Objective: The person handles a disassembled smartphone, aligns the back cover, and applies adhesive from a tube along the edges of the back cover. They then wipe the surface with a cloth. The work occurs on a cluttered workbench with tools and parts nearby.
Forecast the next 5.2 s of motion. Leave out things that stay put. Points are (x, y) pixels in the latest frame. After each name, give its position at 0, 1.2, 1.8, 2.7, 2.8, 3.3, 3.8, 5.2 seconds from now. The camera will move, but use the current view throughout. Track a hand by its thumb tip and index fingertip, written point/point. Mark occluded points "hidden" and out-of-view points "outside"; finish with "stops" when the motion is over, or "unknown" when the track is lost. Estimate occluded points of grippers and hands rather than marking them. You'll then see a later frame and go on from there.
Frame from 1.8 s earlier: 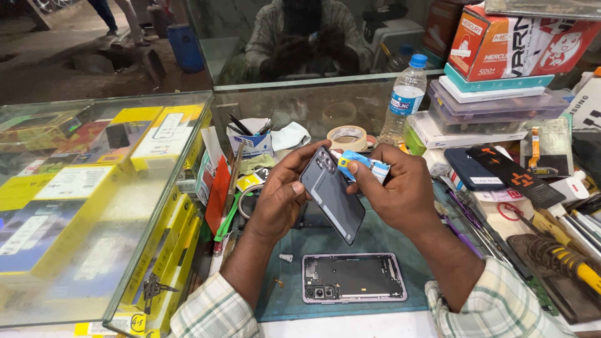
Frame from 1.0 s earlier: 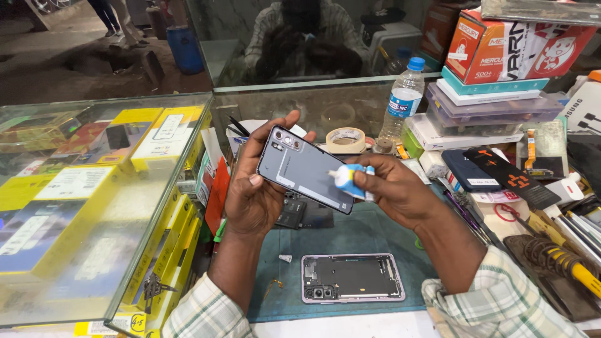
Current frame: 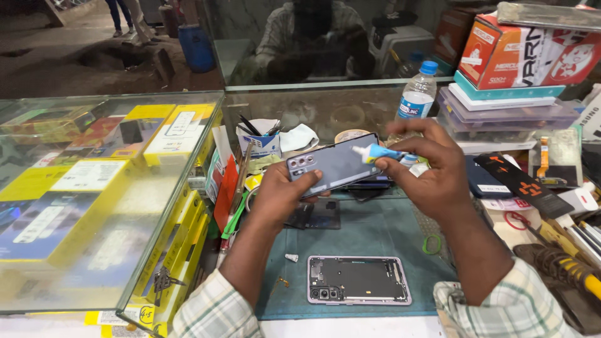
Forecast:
gray phone back cover: (334, 164) (360, 171) (358, 171) (354, 172) (354, 172) (354, 172) (353, 171) (348, 170)
blue adhesive tube: (385, 155) (352, 182) (356, 177) (359, 174) (359, 174) (358, 174) (362, 172) (370, 165)
left hand: (320, 175)/(324, 173) (347, 189)/(350, 188) (346, 187)/(349, 182) (344, 182)/(346, 179) (344, 182)/(347, 178) (345, 182)/(347, 179) (341, 180)/(346, 173) (339, 179)/(342, 174)
right hand: (378, 166)/(386, 155) (345, 188)/(354, 184) (349, 181)/(358, 181) (352, 177)/(362, 179) (353, 176)/(363, 179) (351, 178)/(362, 180) (355, 174)/(364, 176) (362, 167)/(373, 171)

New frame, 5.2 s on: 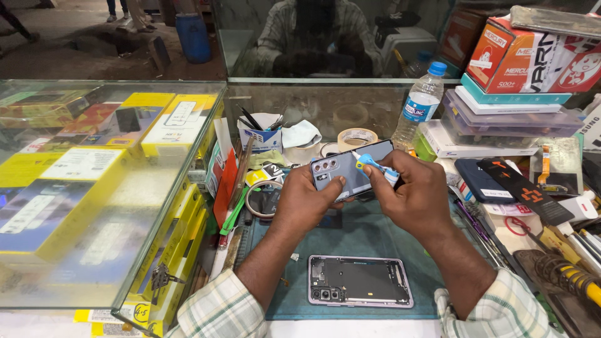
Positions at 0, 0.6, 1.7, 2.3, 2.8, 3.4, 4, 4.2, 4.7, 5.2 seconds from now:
blue adhesive tube: (377, 166) (378, 166) (384, 162) (388, 160) (393, 158) (397, 155) (401, 153) (403, 153) stops
right hand: (368, 168)/(379, 173) (370, 167)/(382, 172) (377, 162)/(387, 169) (381, 159)/(390, 166) (384, 156)/(395, 164) (391, 153)/(400, 162) (394, 150)/(406, 161) (396, 149)/(407, 158) stops

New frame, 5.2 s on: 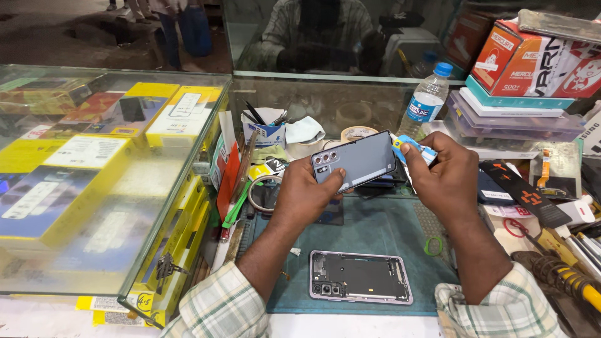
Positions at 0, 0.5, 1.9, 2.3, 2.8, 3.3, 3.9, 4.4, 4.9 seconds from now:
gray phone back cover: (353, 162) (348, 158) (326, 210) stops
blue adhesive tube: (412, 150) (422, 145) (373, 227) (371, 230) (371, 229) (371, 229) (372, 225) (373, 220) (374, 216)
left hand: (343, 171)/(343, 166) (336, 167)/(337, 160) (311, 204)/(298, 204) stops
right hand: (406, 146)/(415, 156) (417, 139)/(420, 141) (372, 236)/(377, 233) (369, 239)/(375, 235) (369, 239)/(375, 233) (369, 240)/(374, 232) (371, 231)/(378, 228) (372, 226)/(380, 222) (372, 222)/(378, 219)

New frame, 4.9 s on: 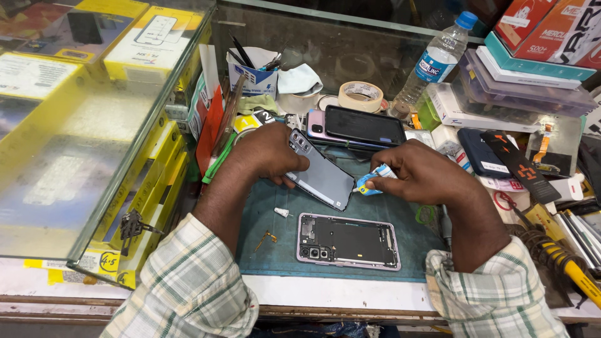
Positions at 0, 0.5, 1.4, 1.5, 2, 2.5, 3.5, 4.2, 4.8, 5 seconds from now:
gray phone back cover: (319, 171) (320, 171) (319, 172) (319, 172) (317, 173) (317, 173) (325, 170) (340, 162) (357, 163) (365, 175)
blue adhesive tube: (374, 181) (377, 176) (379, 172) (378, 172) (372, 186) (365, 197) (396, 137) (413, 188) (423, 199) (423, 199)
right hand: (371, 187)/(377, 184) (375, 181)/(380, 174) (376, 176)/(381, 169) (376, 175)/(382, 169) (367, 192)/(374, 190) (360, 207)/(368, 201) (392, 142)/(396, 141) (405, 183)/(403, 188) (423, 129)/(397, 149) (412, 129)/(365, 170)

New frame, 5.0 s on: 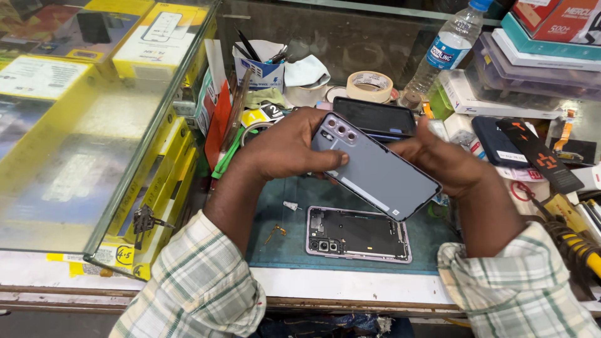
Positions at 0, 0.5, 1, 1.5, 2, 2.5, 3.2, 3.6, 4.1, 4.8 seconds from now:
gray phone back cover: (373, 168) (375, 172) (363, 153) (356, 151) (358, 162) (351, 178) stops
white cloth: (306, 70) (306, 70) (306, 70) (306, 70) (306, 70) (306, 70) (323, 78) (324, 71) (376, 7) (402, 112)
left hand: (343, 160)/(348, 146) (348, 167)/(352, 150) (342, 149)/(341, 140) (338, 144)/(334, 143) (312, 74)/(300, 79) (302, 91)/(295, 97) (322, 37)/(310, 39) (315, 74)/(310, 66) (371, 14)/outside (407, 73)/(406, 69)
right hand: (420, 120)/(373, 163) (403, 154)/(357, 181) (421, 108)/(370, 141) (351, 181)/(352, 108) (363, 189)/(352, 119) (357, 206)/(336, 134) (414, 104)/(420, 101) (408, 109)/(414, 105) (409, 103)/(431, 74) (403, 123)/(408, 97)

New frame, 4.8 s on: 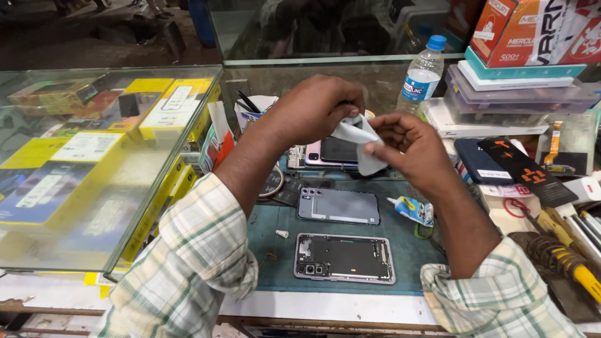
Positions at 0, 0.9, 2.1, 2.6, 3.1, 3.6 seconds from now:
white cloth: (362, 141) (386, 153) (337, 164) (339, 173) (355, 152) (348, 162)
left hand: (357, 110)/(358, 106) (349, 158)/(352, 157) (331, 148)/(338, 135) (342, 157)/(344, 142) (339, 148)/(334, 145) (331, 162)/(326, 162)
right hand: (368, 150)/(371, 127) (430, 120)/(409, 112) (362, 151)/(354, 148) (360, 148)/(352, 143) (348, 154)/(352, 147) (344, 172)/(346, 164)

